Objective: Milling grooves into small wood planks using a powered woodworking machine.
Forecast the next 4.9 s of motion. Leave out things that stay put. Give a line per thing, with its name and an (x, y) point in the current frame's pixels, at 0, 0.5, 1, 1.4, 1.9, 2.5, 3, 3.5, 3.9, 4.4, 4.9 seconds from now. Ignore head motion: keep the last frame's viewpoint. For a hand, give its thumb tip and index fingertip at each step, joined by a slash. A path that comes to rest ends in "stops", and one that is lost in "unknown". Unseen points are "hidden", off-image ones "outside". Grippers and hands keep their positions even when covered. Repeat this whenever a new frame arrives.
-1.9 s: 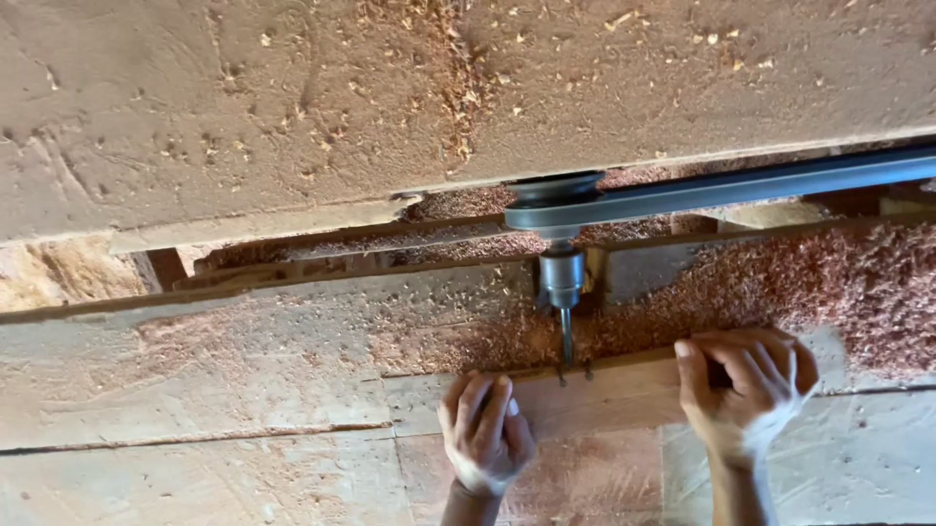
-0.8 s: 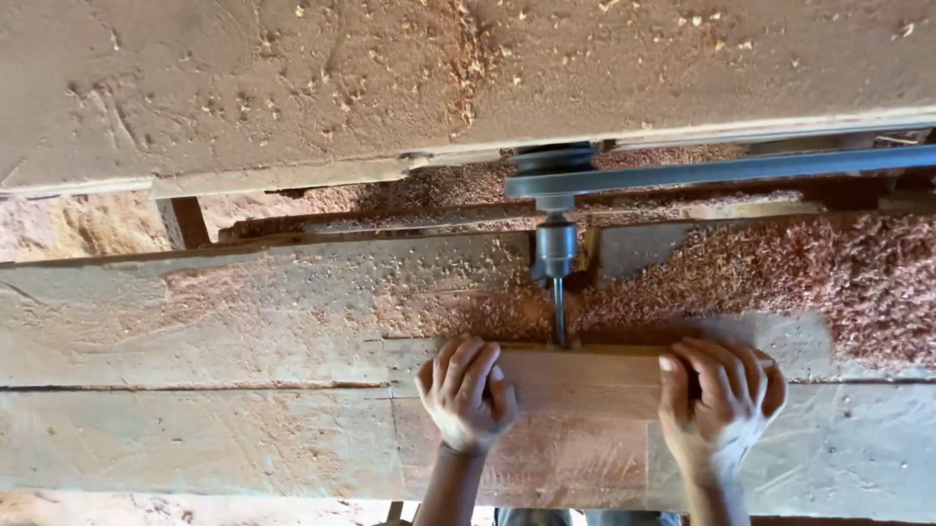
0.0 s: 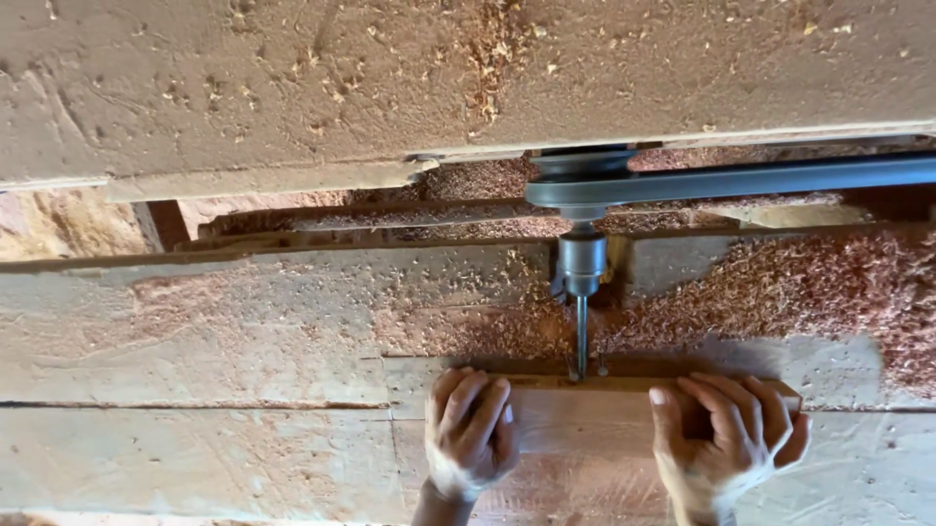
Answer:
small reddish wood plank: (620, 416) (612, 412) (601, 411) (595, 405) (594, 399) (606, 397) (621, 426) (622, 412) (622, 408) (616, 391) (623, 411)
left hand: (503, 401)/(507, 385) (490, 398)/(500, 383) (493, 387)/(498, 377) (489, 387)/(494, 374) (491, 380)/(495, 371) (495, 381)/(499, 366) (505, 407)/(506, 392) (503, 391)/(509, 381) (501, 390)/(508, 379) (492, 385)/(499, 368) (499, 392)/(506, 376)
right hand: (660, 385)/(681, 393) (661, 376)/(680, 389) (662, 369)/(677, 387) (666, 362)/(672, 382) (684, 361)/(679, 370) (687, 349)/(682, 362) (684, 380)/(687, 391) (687, 375)/(689, 389) (691, 370)/(688, 385) (690, 340)/(681, 356) (686, 371)/(691, 381)

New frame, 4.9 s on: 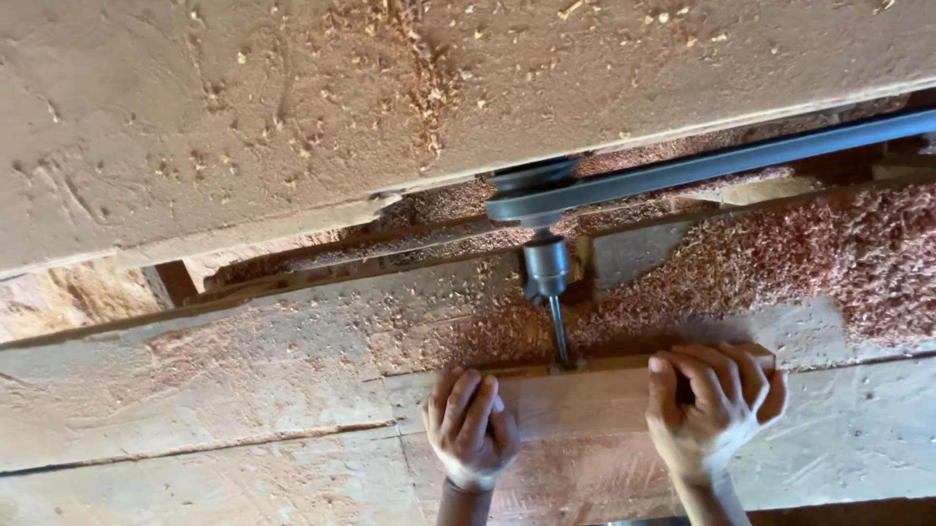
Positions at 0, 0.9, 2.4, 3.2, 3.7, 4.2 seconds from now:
small reddish wood plank: (607, 397) (607, 378) (605, 383) (609, 380) (601, 381) (591, 380)
right hand: (661, 352)/(667, 361) (665, 322)/(667, 335) (659, 331)/(661, 345) (664, 327)/(666, 340) (656, 327)/(660, 342) (652, 327)/(655, 343)

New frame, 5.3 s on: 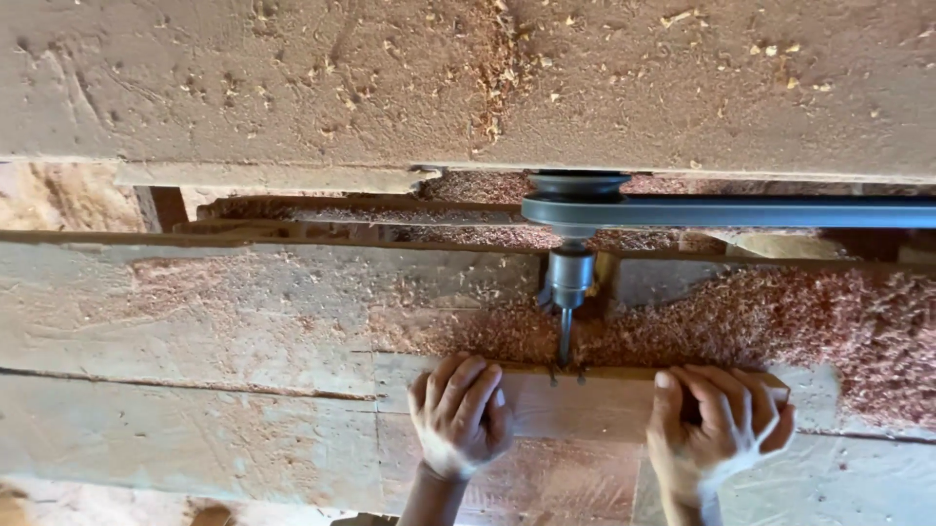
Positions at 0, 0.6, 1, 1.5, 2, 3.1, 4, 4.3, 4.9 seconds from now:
small reddish wood plank: (604, 403) (589, 435) (580, 426) (578, 419) (578, 418) (573, 402) (581, 405) (582, 419) (588, 413)
left hand: (497, 385)/(498, 368) (486, 421)/(483, 401) (493, 416)/(479, 377) (493, 389)/(485, 373) (493, 385)/(486, 375) (491, 372)/(482, 365) (492, 374)/(486, 363) (493, 394)/(486, 382) (498, 382)/(492, 372)
right hand: (673, 366)/(674, 380) (645, 402)/(653, 407) (617, 390)/(632, 397) (624, 386)/(634, 395) (634, 381)/(636, 394) (641, 371)/(636, 383) (644, 362)/(641, 377) (640, 380)/(640, 393) (645, 382)/(642, 394)

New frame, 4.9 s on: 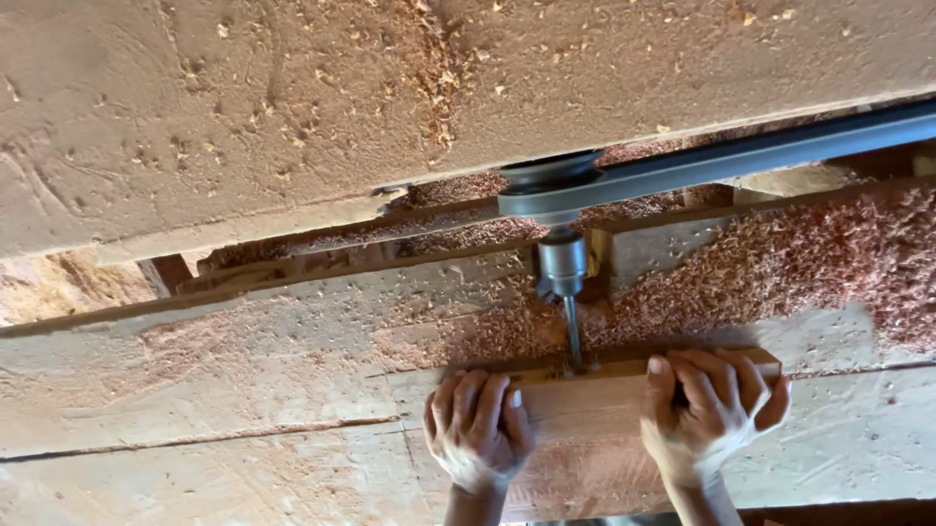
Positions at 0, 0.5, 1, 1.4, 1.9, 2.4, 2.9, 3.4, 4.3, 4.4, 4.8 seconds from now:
left hand: (511, 388)/(504, 377) (501, 379)/(496, 371) (514, 391)/(505, 381) (512, 389)/(505, 379) (510, 387)/(503, 380) (503, 384)/(497, 377) (515, 378)/(507, 370) (505, 375)/(498, 366) (526, 366)/(518, 359) (526, 365)/(518, 357) (514, 396)/(505, 386)
right hand: (663, 357)/(662, 368) (660, 335)/(655, 350) (659, 353)/(659, 366) (658, 347)/(662, 363) (658, 342)/(660, 360) (655, 337)/(656, 353) (665, 354)/(665, 367) (663, 332)/(660, 352) (679, 348)/(679, 366) (681, 344)/(680, 359) (668, 351)/(668, 369)

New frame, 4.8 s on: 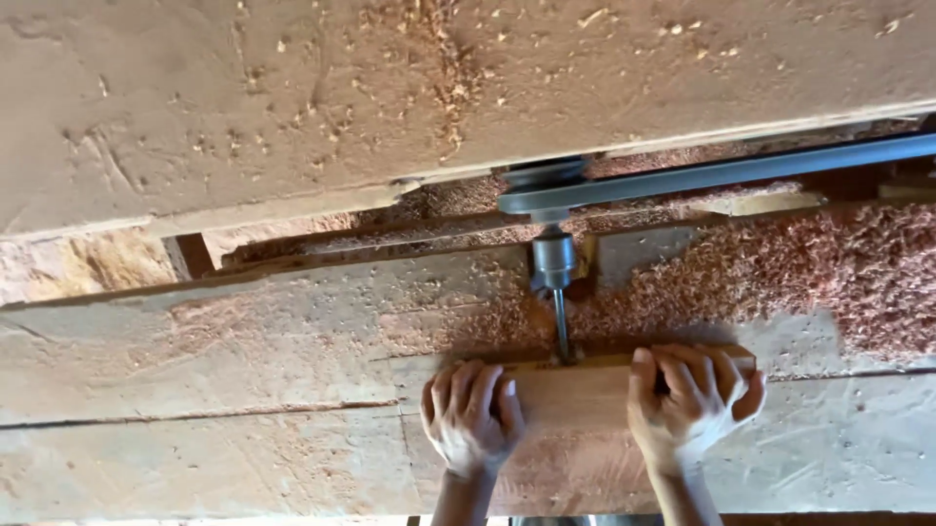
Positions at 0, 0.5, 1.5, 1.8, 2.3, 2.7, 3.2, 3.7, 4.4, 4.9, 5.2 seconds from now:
small reddish wood plank: (591, 394) (585, 386) (586, 375) (587, 379) (576, 376) (581, 375) (606, 376) (601, 381) (617, 435) (573, 441) (565, 416)
left hand: (505, 376)/(497, 368) (497, 368)/(493, 358) (502, 354)/(498, 349) (502, 364)/(496, 352) (491, 363)/(487, 350) (490, 360)/(488, 348) (512, 357)/(508, 346) (506, 363)/(501, 351) (566, 437)/(567, 414) (516, 442)/(474, 408) (513, 413)/(465, 391)
right hand: (650, 346)/(650, 363) (649, 333)/(648, 356) (653, 331)/(653, 350) (649, 331)/(652, 351) (641, 335)/(641, 348) (644, 331)/(642, 350) (665, 334)/(671, 346) (678, 351)/(707, 333) (673, 412)/(703, 396) (614, 406)/(644, 398) (622, 385)/(651, 378)

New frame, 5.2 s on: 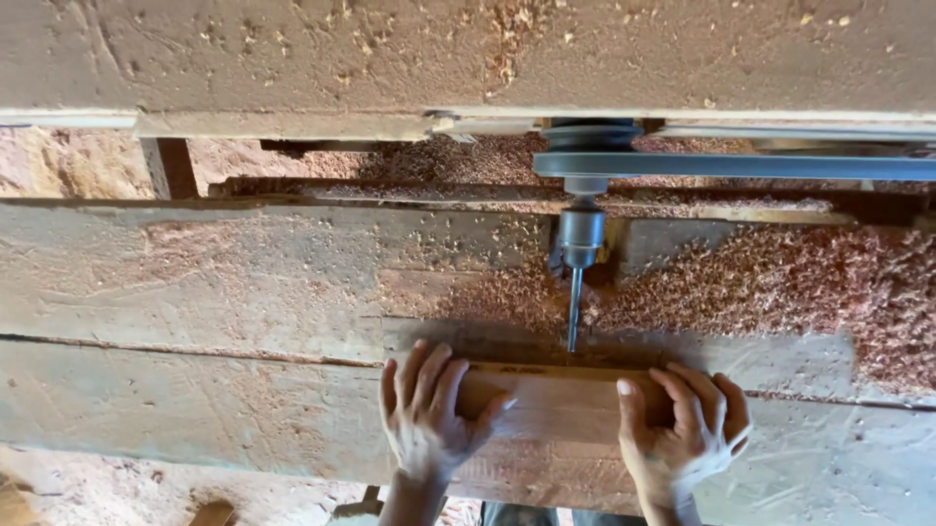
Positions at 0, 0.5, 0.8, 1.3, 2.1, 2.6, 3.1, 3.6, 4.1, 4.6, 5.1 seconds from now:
small reddish wood plank: (563, 405) (563, 384) (562, 380) (561, 377) (556, 361) (564, 378) (559, 384) (554, 378) (549, 374) (548, 370) (550, 362)
left hand: (510, 393)/(461, 364) (505, 355)/(471, 335) (501, 351)/(471, 336) (496, 347)/(470, 337) (497, 336)/(467, 325) (500, 352)/(470, 338) (498, 353)/(467, 339) (492, 347)/(465, 332) (490, 342)/(462, 332) (487, 339)/(462, 331) (492, 335)/(464, 323)
right hand: (626, 381)/(656, 379) (639, 361)/(661, 365) (639, 357)/(659, 363) (642, 351)/(655, 359) (654, 327)/(654, 338) (655, 336)/(657, 352) (649, 358)/(650, 371) (651, 355)/(649, 367) (653, 353)/(649, 362) (653, 348)/(650, 357) (659, 340)/(654, 348)

